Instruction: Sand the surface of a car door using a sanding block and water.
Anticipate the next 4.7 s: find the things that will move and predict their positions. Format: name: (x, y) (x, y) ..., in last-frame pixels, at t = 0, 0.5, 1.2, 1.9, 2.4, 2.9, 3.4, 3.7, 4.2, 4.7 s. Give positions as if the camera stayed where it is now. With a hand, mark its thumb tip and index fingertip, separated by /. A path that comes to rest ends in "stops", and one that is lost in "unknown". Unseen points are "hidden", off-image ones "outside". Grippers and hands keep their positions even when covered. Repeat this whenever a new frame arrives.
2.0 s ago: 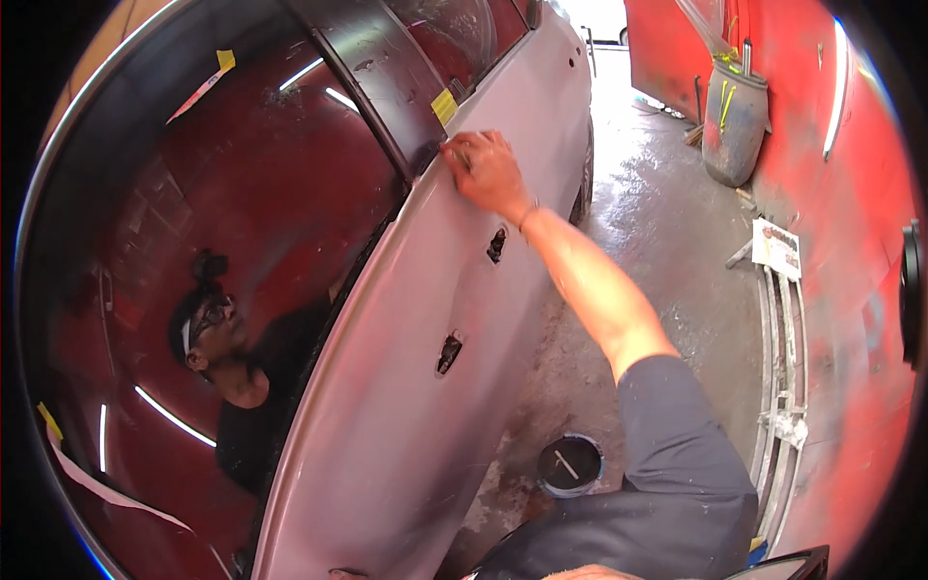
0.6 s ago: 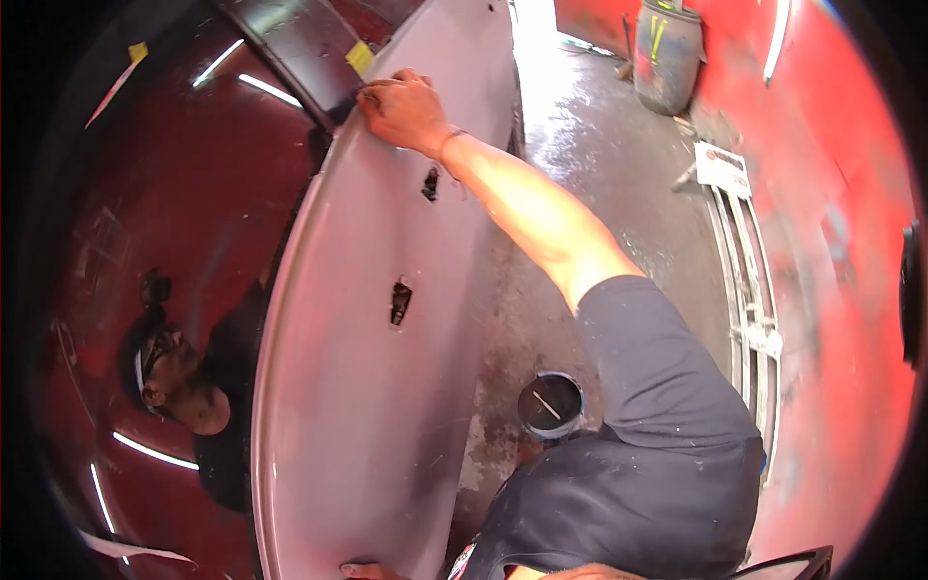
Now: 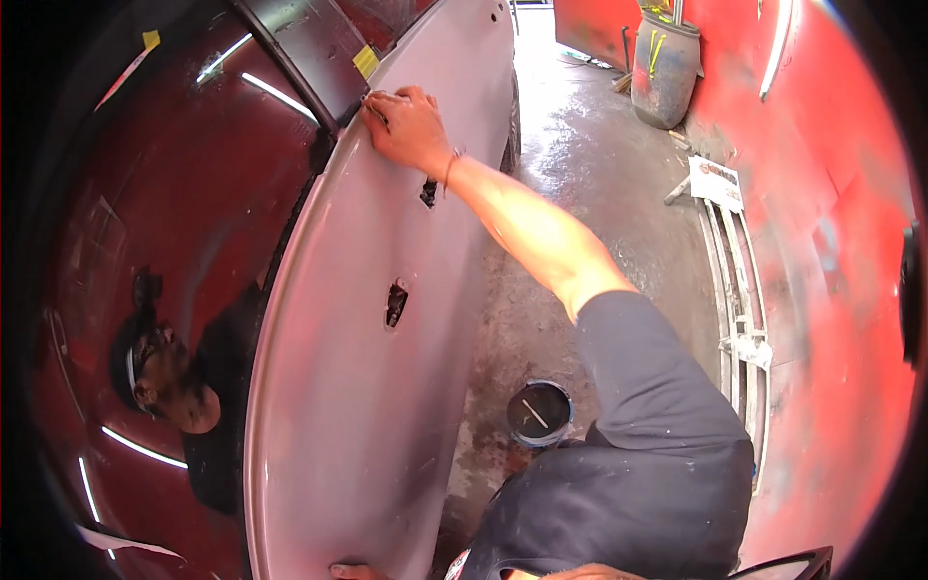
sanding block wrapped in dark sandpaper: (378, 110) (303, 314) (385, 148) (383, 218) (452, 132) (399, 154) (407, 168) (405, 212) (416, 217) (379, 291)
left hand: (331, 568)/outside (329, 567)/outside (330, 560)/outside (329, 566)/outside (322, 556)/outside (324, 550)/(288, 575) outside outside outside outside
right hand: (367, 121)/(364, 107) (315, 316)/(280, 299) (373, 169)/(373, 137) (377, 204)/(375, 168) (437, 138)/(429, 113) (369, 157)/(383, 132) (384, 171)/(393, 144) (362, 244)/(359, 209) (365, 253)/(370, 215) (352, 306)/(352, 260)

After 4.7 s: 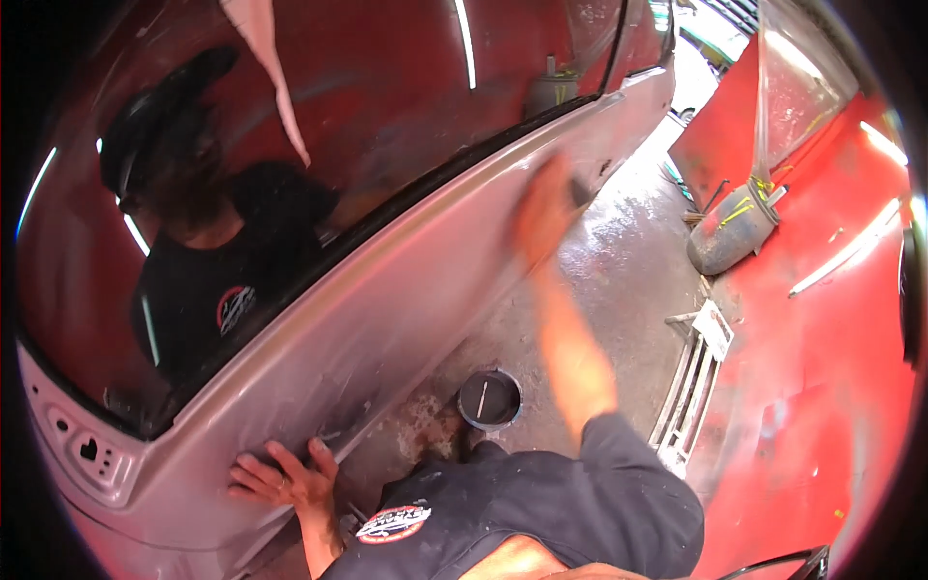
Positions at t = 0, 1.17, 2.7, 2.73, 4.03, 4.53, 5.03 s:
sanding block wrapped in dark sandpaper: (568, 191) (528, 246) (546, 212) (580, 195) (680, 399) (662, 386) hidden
left hand: (311, 442)/(265, 440) (290, 438)/(247, 438) (291, 441)/(242, 444) (291, 441)/(241, 443) (609, 167)/(615, 142) (594, 174)/(600, 137) (548, 148)/(549, 115)
right hand: (546, 184)/(563, 161) (507, 210)/(530, 193) (536, 187)/(563, 164) (544, 182)/(571, 160) (663, 383)/(673, 383) (651, 362)/(658, 370) (624, 394)/(629, 401)

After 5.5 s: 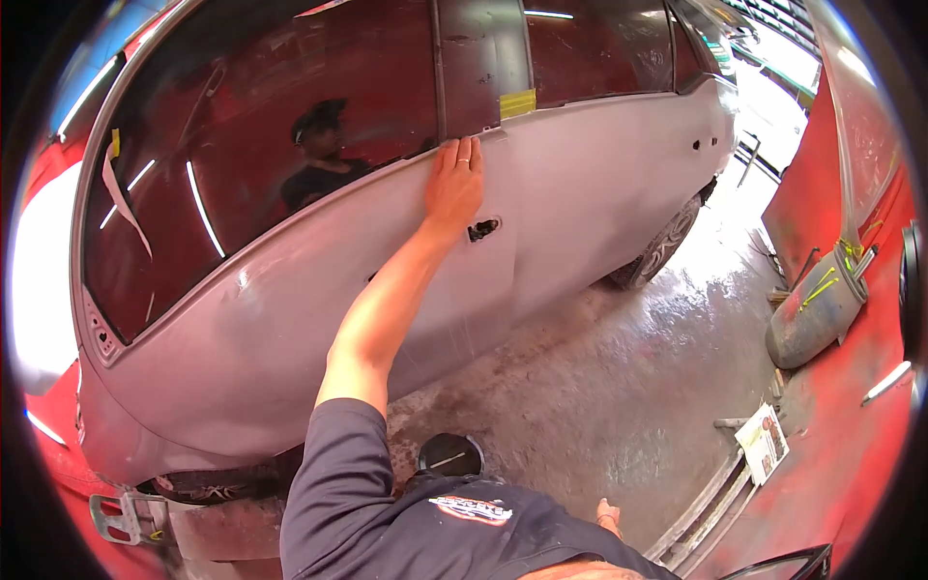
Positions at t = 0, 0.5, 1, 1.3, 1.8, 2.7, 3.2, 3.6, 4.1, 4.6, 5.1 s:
sanding block wrapped in dark sandpaper: hidden hidden hidden hidden (533, 450) (473, 473) (500, 447) (460, 440) (242, 344) (250, 305) (293, 332)
left hand: (470, 170)/(473, 139) (524, 177)/(519, 144) (521, 276)/(517, 263) (468, 402)/(467, 401) (283, 486)/(326, 453) (462, 479)/(463, 481) (503, 456)/(493, 455) (462, 450)/(438, 426) (267, 332)/(229, 350) (271, 274)/(240, 307) (289, 324)/(265, 350)
right hand: (602, 498)/(613, 510) (601, 523)/(611, 538) (606, 500)/(613, 505) (595, 478)/(598, 480) (537, 443)/(531, 445) (463, 462)/(465, 462) (483, 450)/(488, 447) (447, 434)/(450, 438) (351, 238)/(333, 217) (360, 189)/(352, 181) (350, 180)/(339, 172)

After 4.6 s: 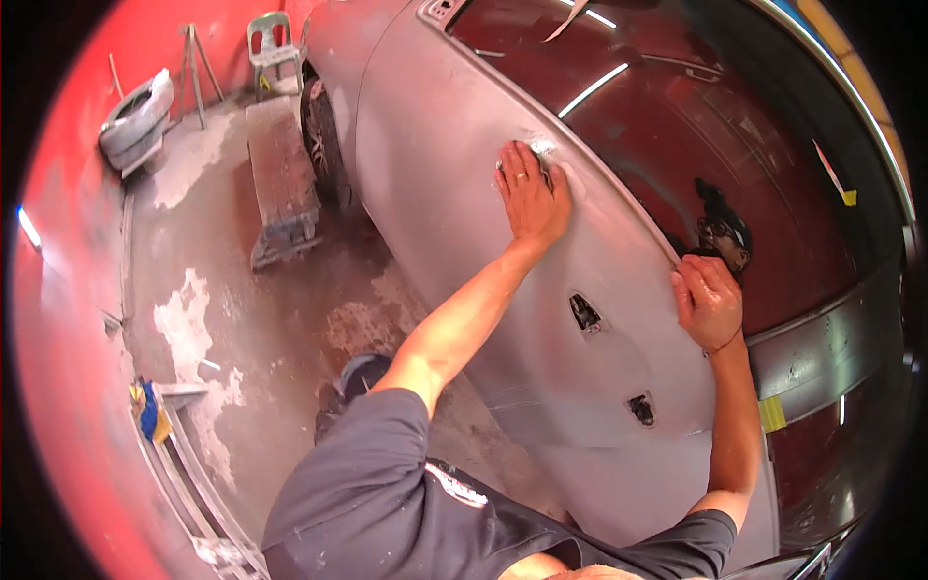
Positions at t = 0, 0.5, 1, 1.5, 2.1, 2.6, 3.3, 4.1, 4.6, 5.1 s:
sanding block wrapped in dark sandpaper: (534, 168) (511, 220) (561, 327) (534, 243) (511, 336) (533, 372) (542, 301) (550, 289) (540, 306) (540, 295)
left hand: (571, 188)/(529, 156) (519, 215)/(486, 190) (554, 305)/(535, 260) (542, 267)/(541, 228) (526, 352)/(514, 301) (536, 369)/(555, 350) (560, 299)/(551, 290) (565, 286)/(566, 286) (556, 299)/(555, 287) (560, 296)/(549, 287)
right hand: (679, 276)/(686, 266) (690, 265)/(694, 250) (689, 254)/(692, 237) (697, 252)/(702, 235) (606, 325)/(606, 323) (528, 373)/(567, 334) (716, 352)/(747, 343) stops

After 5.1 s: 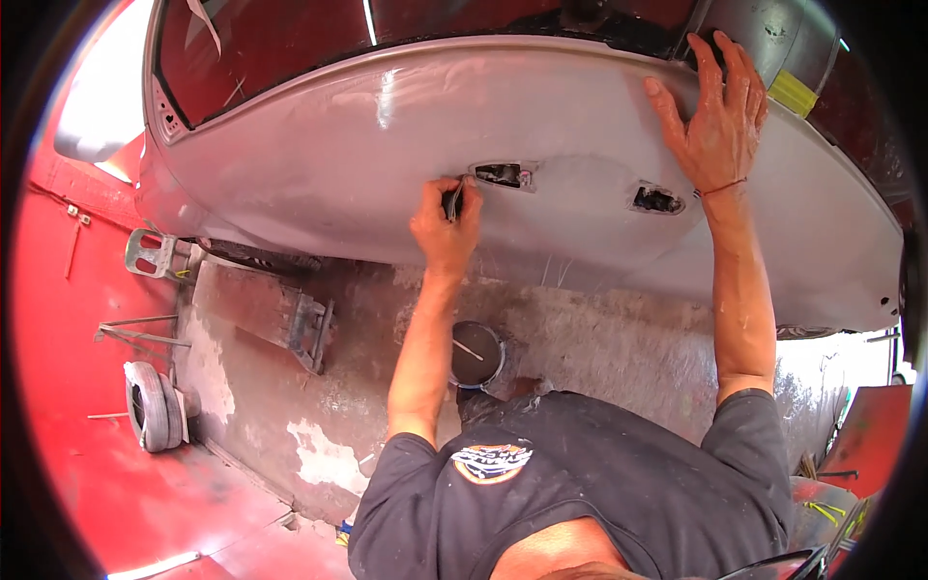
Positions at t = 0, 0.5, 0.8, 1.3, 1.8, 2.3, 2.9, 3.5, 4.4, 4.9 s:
sanding block wrapped in dark sandpaper: (452, 200) (423, 176) (467, 163) (432, 197) (491, 230) (533, 218) (501, 202) (574, 192) (525, 226) (507, 218)
left hand: (468, 181)/(452, 185) (453, 180)/(467, 165) (497, 174)/(508, 166) (458, 179)/(455, 173) (464, 253)/(494, 196) (507, 81)/(533, 49) (521, 66)/(542, 41) stops
right hand: (650, 79)/(689, 35) (661, 89)/(702, 43) (655, 91)/(697, 44) (663, 81)/(702, 50) (462, 229)/(509, 194) (551, 192)/(553, 192) (522, 174)/(537, 188) (557, 180)/(567, 175) (525, 192)/(535, 199) (527, 196)/(533, 207)

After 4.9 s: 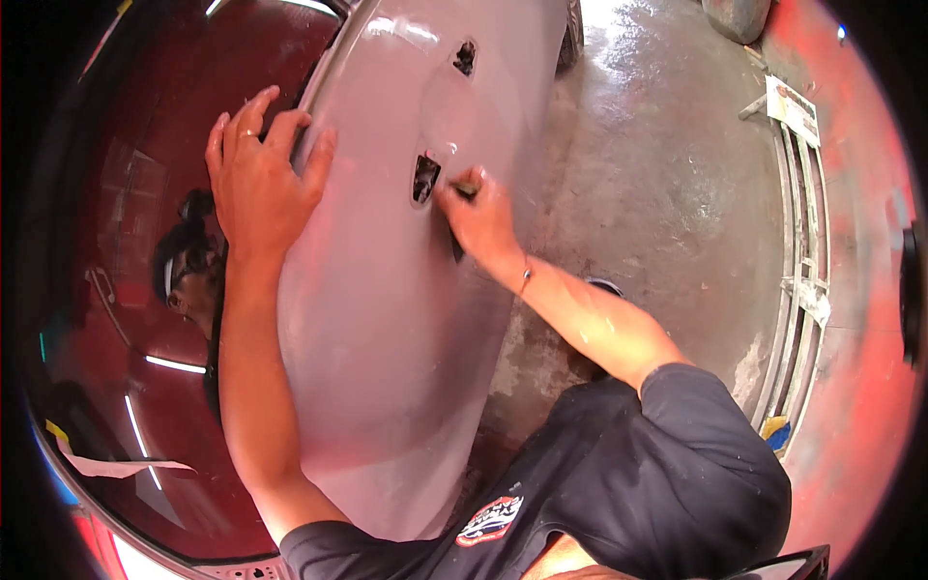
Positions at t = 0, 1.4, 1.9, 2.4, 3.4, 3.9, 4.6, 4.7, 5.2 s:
sanding block wrapped in dark sandpaper: (463, 207) (440, 191) (448, 176) (446, 190) (444, 186) (443, 193) (446, 195) (443, 183) (437, 197)
right hand: (443, 180)/(455, 182) (430, 203)/(432, 191) (422, 161)/(425, 166) (434, 193)/(437, 184) (418, 196)/(420, 184) (418, 196)/(429, 187) (420, 198)/(425, 188) (421, 190)/(422, 183) (427, 207)/(427, 196)

